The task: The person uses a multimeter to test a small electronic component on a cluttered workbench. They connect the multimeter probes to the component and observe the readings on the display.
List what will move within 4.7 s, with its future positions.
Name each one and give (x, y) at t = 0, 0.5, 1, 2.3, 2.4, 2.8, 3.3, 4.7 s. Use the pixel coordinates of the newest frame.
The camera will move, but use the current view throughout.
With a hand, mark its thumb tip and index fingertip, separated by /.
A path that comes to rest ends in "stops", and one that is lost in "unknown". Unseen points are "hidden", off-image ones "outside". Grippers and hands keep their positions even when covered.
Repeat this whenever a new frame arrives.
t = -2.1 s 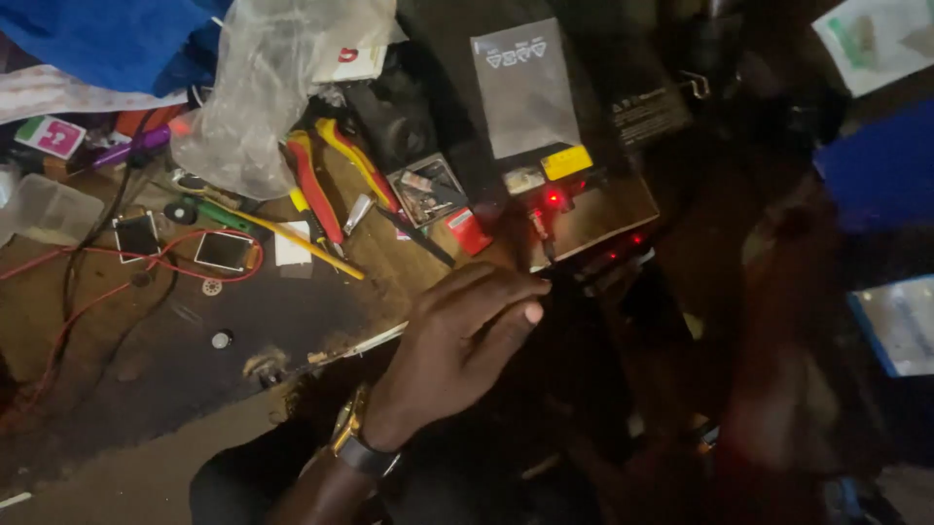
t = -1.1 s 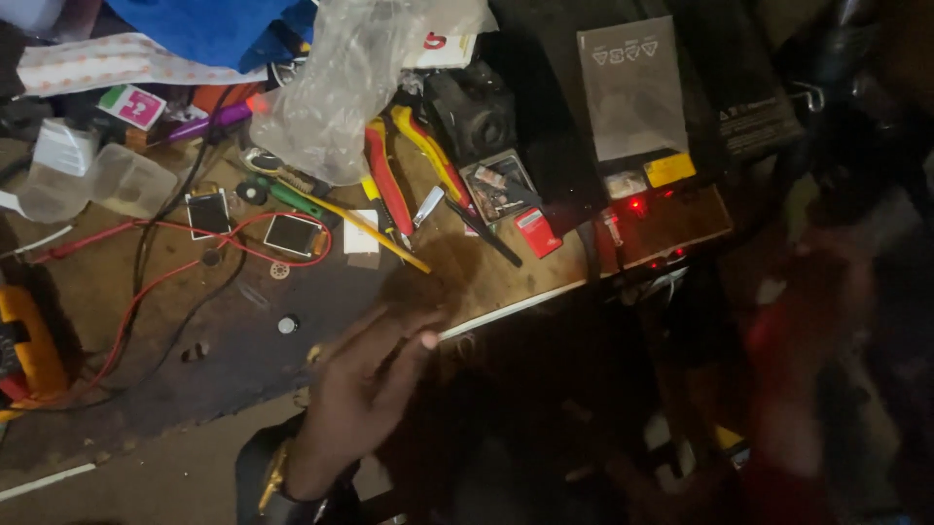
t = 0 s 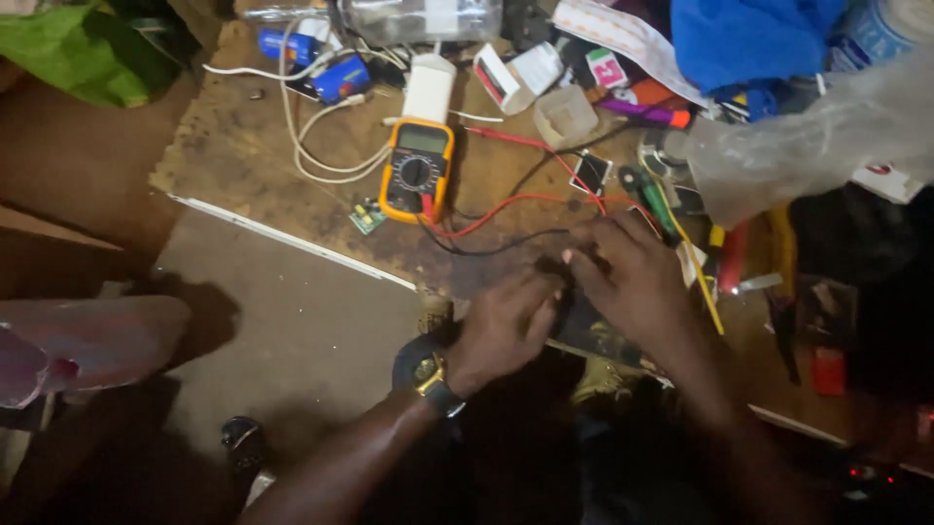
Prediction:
red test probe with lead: (498, 136) (474, 152) (504, 117) outside outside outside (855, 0) (583, 103)
black test probe with lead: hidden hidden hidden outside outside outside outside (540, 135)
left hand: (555, 296)/(567, 287) (534, 281)/(543, 289) (515, 266)/(523, 261) (505, 266)/(519, 236) (509, 261)/(516, 229) (515, 232)/(520, 228) (468, 204)/(476, 207) (570, 462)/(599, 478)
right hand: (575, 248)/(578, 227) (518, 178)/(496, 139) (534, 147)/(522, 125) outside (653, 2)/(637, 5) (672, 14)/(639, 16) (788, 21)/(758, 24) (578, 146)/(564, 147)

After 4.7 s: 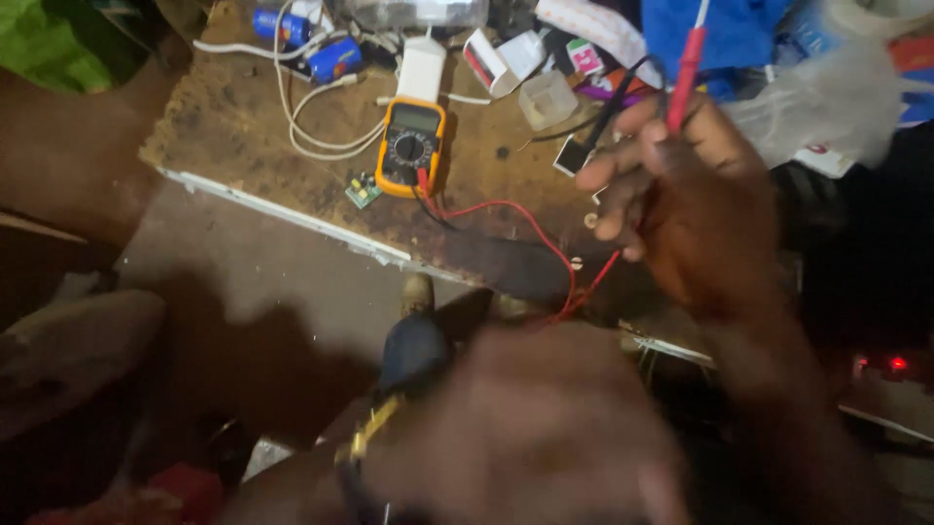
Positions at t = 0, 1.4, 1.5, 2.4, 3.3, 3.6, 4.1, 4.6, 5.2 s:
red test probe with lead: (686, 76) (726, 97) (721, 97) (614, 239) (542, 344) (695, 245) (773, 302) (682, 275) (877, 228)
black test probe with lead: (609, 112) (639, 106) (634, 104) (586, 268) (542, 221) (524, 236) (590, 323) (737, 361) (617, 330)
left hand: (635, 411)/(644, 437) (420, 120)/(435, 146) (400, 116)/(423, 152) (549, 262)/(567, 260) (528, 251)/(531, 218) (488, 258)/(510, 259) (546, 396)/(562, 376) (731, 403)/(760, 369) (656, 475)/(667, 425)
right hand: (646, 128)/(628, 129) (688, 128)/(668, 127) (691, 126)/(664, 125) (596, 282)/(574, 281) (540, 360)/(552, 375) (657, 298)/(652, 255) (740, 314)/(786, 265) (680, 388)/(667, 367) (883, 272)/(851, 211)

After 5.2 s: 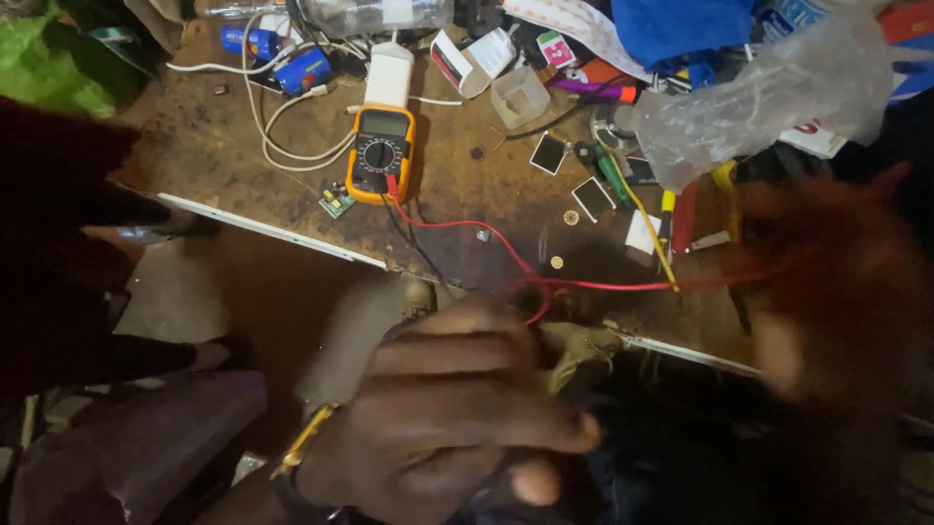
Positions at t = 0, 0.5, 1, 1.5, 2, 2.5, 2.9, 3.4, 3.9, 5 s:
orange digital multimeter: (379, 153) (379, 153) (379, 153) (379, 153) (379, 153) (379, 153) (374, 151) (397, 160) (517, 241) (436, 255)
red test probe with lead: (861, 204) (811, 360) (612, 297) (540, 267) (603, 235) (751, 347) (679, 331) (617, 262) (587, 257) (523, 313)
black test probe with lead: (554, 328) (485, 311) (465, 273) (456, 260) (455, 258) (399, 257) hidden hidden hidden (367, 263)
left hand: (551, 486)/(586, 430) (435, 308)/(479, 294) (475, 259)/(502, 277) (478, 244)/(491, 278) (472, 243)/(490, 280) (415, 239)/(447, 277) (404, 184)/(365, 177) (429, 200)/(382, 168) (487, 333)/(454, 243) (381, 227)/(455, 257)
right hand: (869, 251)/(833, 187) (815, 397)/(761, 318) (601, 292)/(596, 290) (526, 277)/(533, 257) (590, 237)/(575, 215) (665, 298)/(625, 281) (597, 293)/(587, 280) (571, 242)/(560, 247) (524, 237)/(537, 243) (490, 285)/(477, 263)

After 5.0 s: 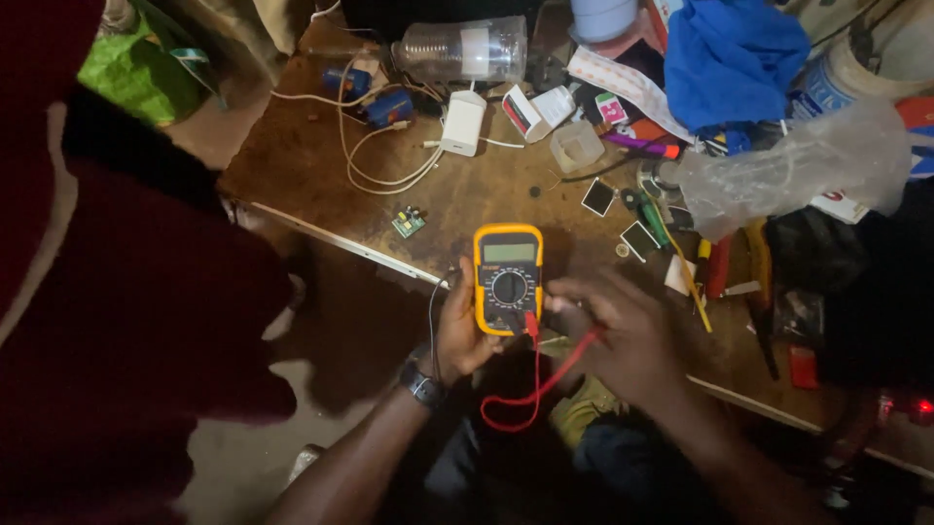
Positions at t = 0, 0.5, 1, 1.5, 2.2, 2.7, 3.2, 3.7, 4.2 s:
red test probe with lead: (591, 337) (558, 331) (572, 349) (569, 339) (557, 338) (548, 339) (530, 335) (551, 298) (556, 295)
left hand: (461, 251)/(526, 284) (466, 260)/(524, 287) (460, 254)/(515, 272) (467, 260)/(518, 282) (476, 270)/(531, 290) (477, 275)/(526, 300) (473, 273)/(518, 297) (476, 276)/(517, 304) (478, 268)/(516, 294)
right hand: (560, 310)/(551, 289) (527, 312)/(527, 294) (534, 338)/(538, 324) (534, 313)/(527, 300) (527, 315)/(522, 286) (526, 313)/(526, 295) (519, 319)/(539, 313) (538, 299)/(533, 316) (540, 297)/(527, 314)

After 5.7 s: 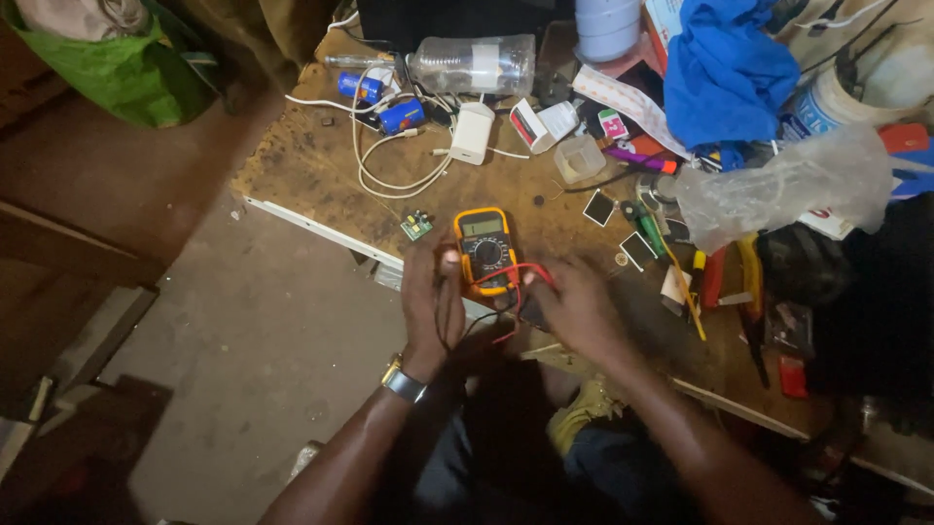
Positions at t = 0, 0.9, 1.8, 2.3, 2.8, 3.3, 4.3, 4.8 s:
red test probe with lead: (541, 273) (635, 449) (609, 342) stops
black test probe with lead: (444, 277) (540, 330) (547, 360) stops
left hand: (444, 251)/(448, 226) (558, 325)/(549, 319) (563, 343)/(571, 332) stops
right hand: (532, 279)/(530, 271) (608, 403)/(614, 406) (601, 338)/(598, 329) (596, 336)/(592, 328) stops

